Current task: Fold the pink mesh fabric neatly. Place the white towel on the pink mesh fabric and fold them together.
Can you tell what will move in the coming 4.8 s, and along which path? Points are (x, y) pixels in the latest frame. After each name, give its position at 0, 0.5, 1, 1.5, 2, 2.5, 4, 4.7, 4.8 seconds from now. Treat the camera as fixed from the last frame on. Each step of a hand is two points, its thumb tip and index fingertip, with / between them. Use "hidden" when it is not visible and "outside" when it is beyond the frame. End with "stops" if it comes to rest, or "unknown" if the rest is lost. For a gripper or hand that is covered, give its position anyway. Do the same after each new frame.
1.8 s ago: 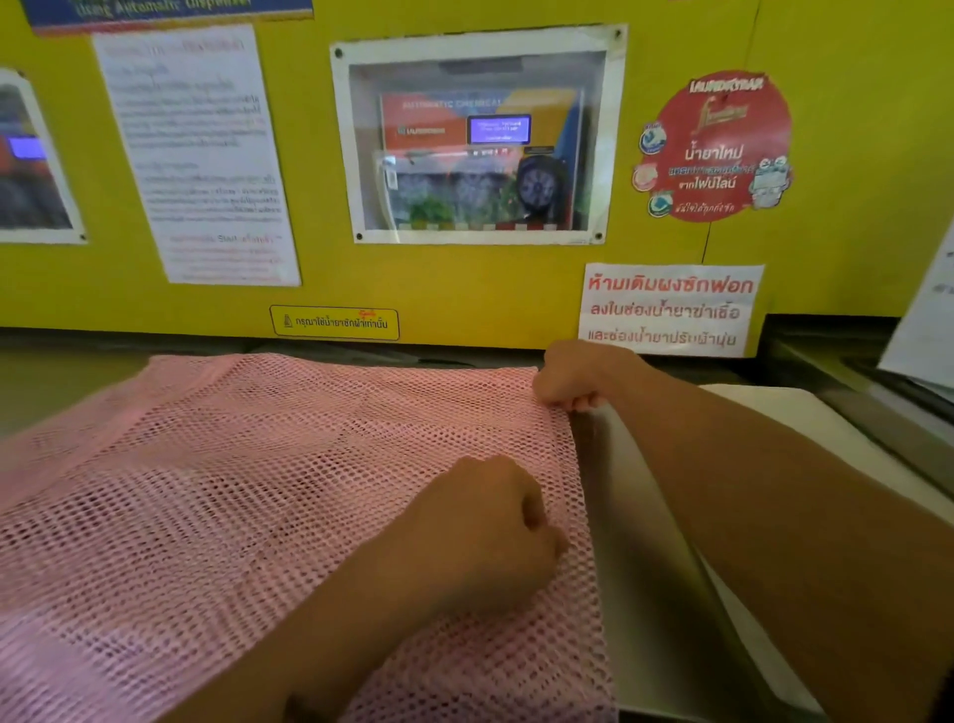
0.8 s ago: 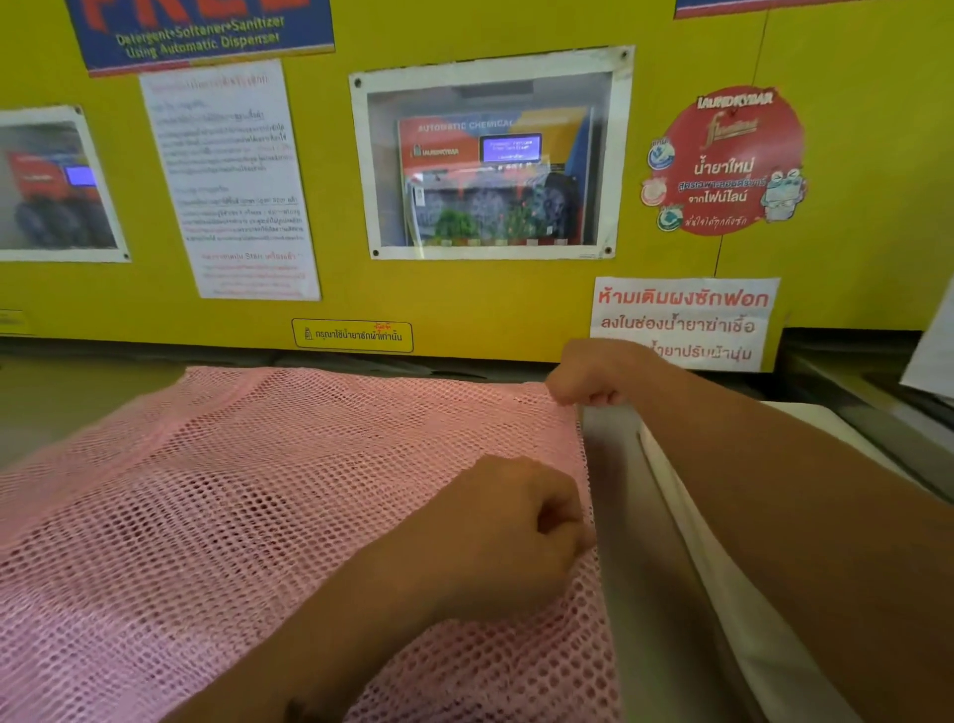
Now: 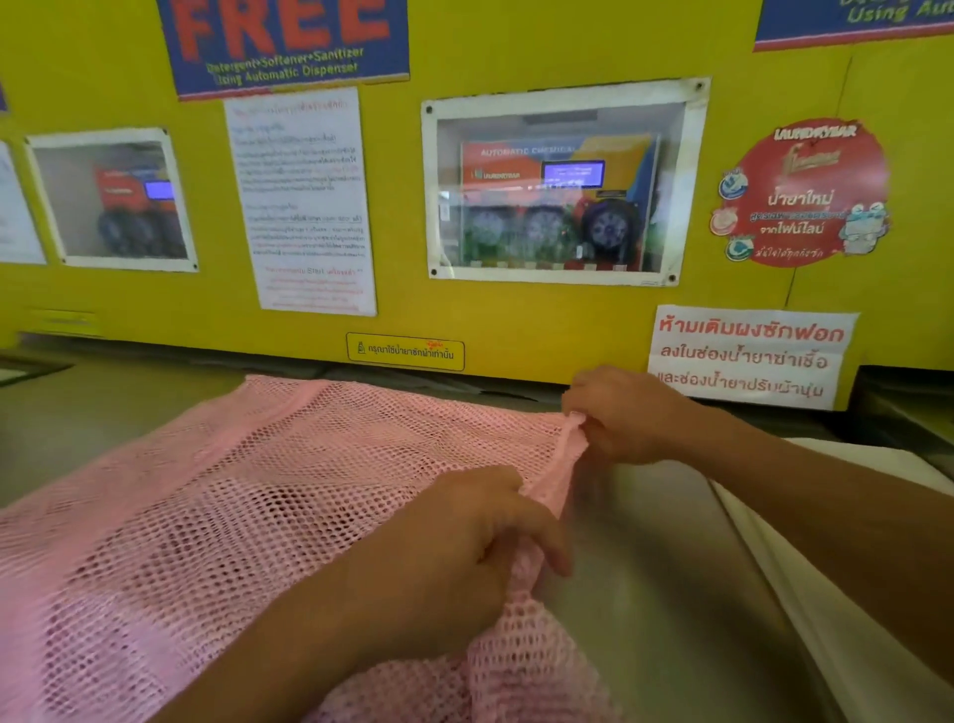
pink mesh fabric: (291, 529) (236, 507) (175, 515) (199, 505) (196, 513) (153, 511) outside stops
white towel with shirt print: (850, 596) hidden hidden hidden hidden hidden (473, 436) (30, 441) outside
left hand: (507, 531)/(568, 552) (164, 484)/(206, 479) (59, 450)/(84, 437) (165, 461)/(189, 432) (196, 439)/(202, 419) (226, 401)/(245, 381) (461, 361)/(469, 348) (0, 471)/(13, 475) outside/(11, 452)
right hand: (574, 423)/(572, 422) (357, 311)/(358, 315) (233, 352)/(223, 336) (232, 439)/(258, 409) (215, 461)/(239, 430) (338, 416)/(336, 378) (507, 390)/(491, 378) (306, 299)/(307, 298) (315, 269)/(313, 273)

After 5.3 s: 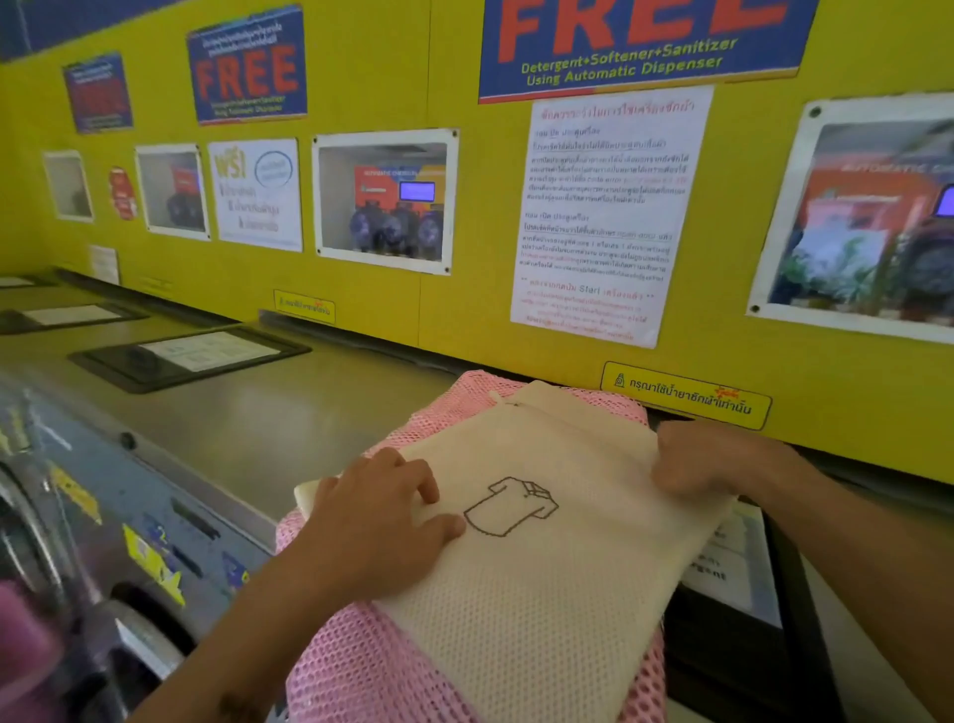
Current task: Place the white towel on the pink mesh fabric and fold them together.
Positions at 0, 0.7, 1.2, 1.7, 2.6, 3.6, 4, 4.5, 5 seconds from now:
pink mesh fabric: (373, 656) (373, 656) (373, 656) outside (507, 434) (504, 446) (458, 463) (444, 472) (432, 489)
white towel with shirt print: (537, 537) (513, 546) (465, 585) (476, 562) (547, 325) (619, 494) (481, 542) (440, 564) (425, 612)
left hand: (467, 510)/(446, 494) (434, 556)/(429, 521) (378, 646)/(427, 568) outside/(414, 579) (424, 377)/(450, 296) (522, 458)/(482, 412) (409, 418)/(405, 382) (392, 436)/(371, 401) (367, 472)/(367, 399)
right hand: (656, 468)/(661, 463) (548, 452)/(542, 437) outside/(445, 627) outside/(454, 614) (584, 378)/(576, 335) (543, 420)/(537, 407) (531, 458)/(529, 447) (481, 423)/(486, 398) (488, 459)/(461, 406)

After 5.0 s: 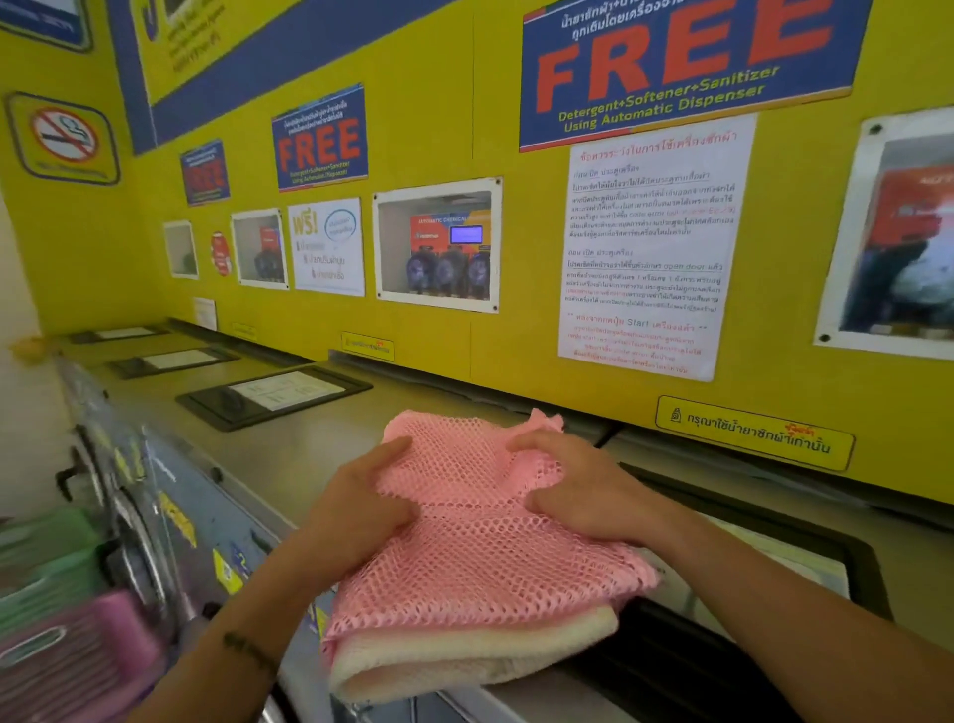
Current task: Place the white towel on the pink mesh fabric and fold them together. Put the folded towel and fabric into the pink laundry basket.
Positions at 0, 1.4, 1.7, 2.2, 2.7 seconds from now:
pink mesh fabric: (477, 529) outside outside outside outside
white towel with shirt print: (470, 656) outside hidden outside outside
left hand: (414, 511)/(415, 440) outside outside outside outside
right hand: (531, 500)/(503, 447) outside outside outside outside

